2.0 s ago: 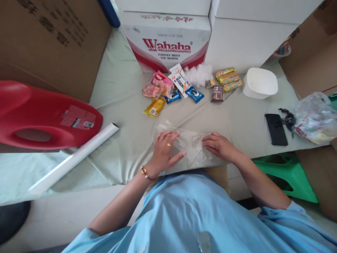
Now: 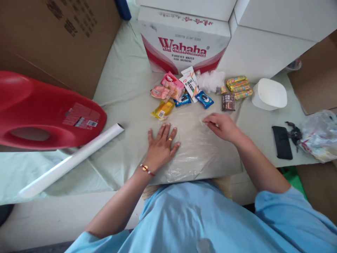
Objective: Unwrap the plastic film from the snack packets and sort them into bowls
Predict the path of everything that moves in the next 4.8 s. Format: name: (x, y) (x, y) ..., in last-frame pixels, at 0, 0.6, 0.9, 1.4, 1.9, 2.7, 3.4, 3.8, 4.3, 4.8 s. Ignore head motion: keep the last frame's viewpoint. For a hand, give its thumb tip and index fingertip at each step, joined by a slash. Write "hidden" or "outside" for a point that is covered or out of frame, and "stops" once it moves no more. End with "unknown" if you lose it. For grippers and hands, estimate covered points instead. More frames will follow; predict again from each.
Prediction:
yellow snack packet: (163, 110) (183, 99) (194, 136) (189, 142) (191, 138) (192, 141) (192, 141) (190, 140) (190, 141) (195, 138)
clear plastic film sheet: (192, 144) (191, 148) (191, 148) (191, 148) (191, 148) (193, 136) (189, 133) (187, 136) (195, 140) (199, 138)
left hand: (179, 143)/(179, 129) (178, 143)/(178, 129) (178, 142)/(177, 128) (177, 142)/(177, 128) (176, 141)/(176, 127) (169, 156)/(171, 158) (172, 133)/(159, 118) (173, 130)/(169, 126) (171, 135)/(172, 136) (191, 148)/(196, 140)
right hand: (206, 123)/(201, 122) (188, 104)/(179, 93) (200, 138)/(191, 133) (195, 146)/(190, 137) (182, 152)/(180, 137) (216, 151)/(212, 152) (190, 122)/(188, 108) (190, 128)/(186, 129) (195, 152)/(185, 145) (200, 152)/(194, 142)

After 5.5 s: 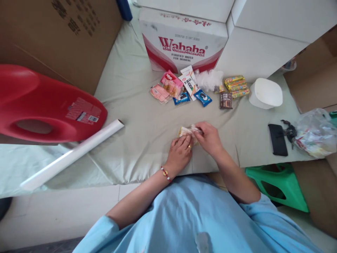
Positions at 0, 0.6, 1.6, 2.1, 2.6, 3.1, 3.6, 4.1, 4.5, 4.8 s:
yellow snack packet: (190, 132) (185, 130) (248, 104) (240, 100) (241, 103) stops
clear plastic film sheet: (192, 131) (185, 130) (248, 104) (239, 100) (241, 103) stops
clear plastic film sheet: hidden hidden hidden hidden hidden (202, 130) (205, 129) (198, 120) (201, 125) (195, 126)
left hand: (189, 148)/(195, 139) (166, 139)/(170, 139) (196, 131)/(196, 130) (197, 134)/(197, 131) (195, 134)/(195, 130) (189, 126)/(190, 119) (181, 121)/(178, 120) (193, 131)/(189, 130) (186, 129)/(187, 130) (190, 128)/(186, 130)
right hand: (194, 131)/(192, 131) (187, 135)/(184, 126) (250, 98)/(250, 100) (243, 93)/(244, 88) unknown

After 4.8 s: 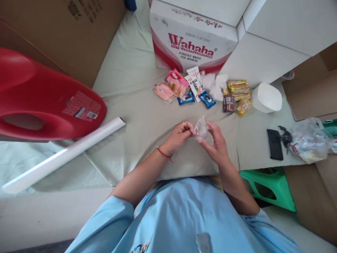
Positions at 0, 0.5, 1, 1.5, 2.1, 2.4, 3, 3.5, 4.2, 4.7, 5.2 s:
clear plastic film sheet: (201, 129) (201, 130) (204, 133) (204, 139) (204, 136) (201, 132) (194, 132) (191, 130) (190, 136) (188, 143) (188, 142)
left hand: (196, 130)/(191, 131) (181, 125)/(178, 121) (176, 124)/(176, 122) (199, 139)/(200, 129) (195, 134)/(195, 135) (192, 129)/(191, 132) (186, 131)/(183, 137) (172, 129)/(168, 135) (177, 139)/(173, 143) (172, 133)/(166, 135) (161, 131)/(160, 129)
right hand: (200, 139)/(204, 126) (222, 133)/(221, 133) (230, 134)/(228, 134) (219, 130)/(215, 131) (235, 125)/(223, 114) (213, 127)/(214, 121) (218, 142)/(227, 125) (227, 138)/(225, 142) (218, 124)/(217, 126) (216, 133)/(216, 137) (230, 132)/(227, 131)

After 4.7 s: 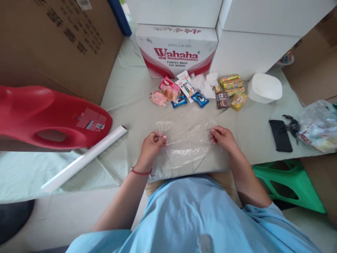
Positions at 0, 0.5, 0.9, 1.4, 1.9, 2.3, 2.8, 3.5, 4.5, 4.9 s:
pale pink snack packet: (172, 92) (172, 92) (172, 92) (172, 92) (179, 104) (185, 134) (191, 130) (176, 135) stops
pale pink snack packet: (159, 99) (159, 99) (159, 99) (159, 99) (159, 99) (159, 99) (159, 99) (156, 98) (178, 118) (177, 133)
left hand: (166, 134)/(162, 136) (155, 133)/(155, 131) (174, 142)/(174, 129) (169, 139)/(168, 127) (170, 138)/(166, 125) (170, 138)/(166, 125) (171, 139)/(166, 125) (168, 138)/(166, 125) stops
right hand: (209, 130)/(211, 133) (222, 127)/(221, 127) (184, 118)/(182, 115) (179, 93)/(180, 91) (193, 110)/(189, 111) (197, 140)/(194, 139) (195, 134)/(191, 128) (157, 108)/(159, 98) (179, 124)/(176, 120) (183, 140)/(177, 133)

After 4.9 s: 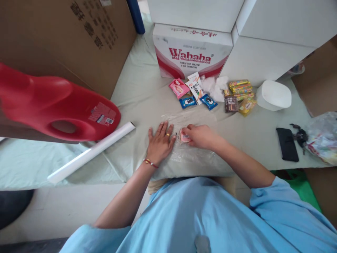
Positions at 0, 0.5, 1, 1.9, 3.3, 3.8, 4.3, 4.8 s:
clear plastic film sheet: (190, 143) (190, 143) (190, 143) (189, 139) (187, 130) (184, 131) (191, 136) (188, 136)
pale pink snack packet: (184, 138) (186, 136) (188, 132) (189, 136) (193, 136) (189, 136) stops
pale pink snack packet: (185, 134) (186, 133) (189, 130) (189, 134) (192, 134) (189, 135) stops
left hand: (175, 136)/(174, 125) (175, 136)/(174, 125) (176, 138)/(174, 125) (163, 160)/(165, 160) (186, 139)/(192, 133) (187, 139)/(192, 137) (174, 132)/(172, 117) (155, 134)/(158, 135)
right hand: (190, 141)/(185, 133) (185, 139)/(185, 130) (186, 135)/(187, 127) (212, 161)/(208, 160) (190, 121)/(186, 118) (189, 132)/(184, 130) (189, 141)/(181, 139) (187, 146)/(181, 139)

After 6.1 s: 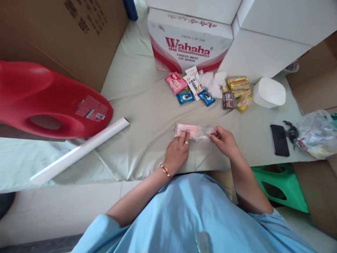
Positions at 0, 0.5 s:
clear plastic film sheet: (194, 131) (179, 129)
pale pink snack packet: (187, 132) (178, 129)
pale pink snack packet: (187, 131) (178, 128)
left hand: (184, 145)/(189, 132) (177, 148)/(182, 142)
right hand: (207, 135)/(208, 136) (177, 134)/(178, 131)

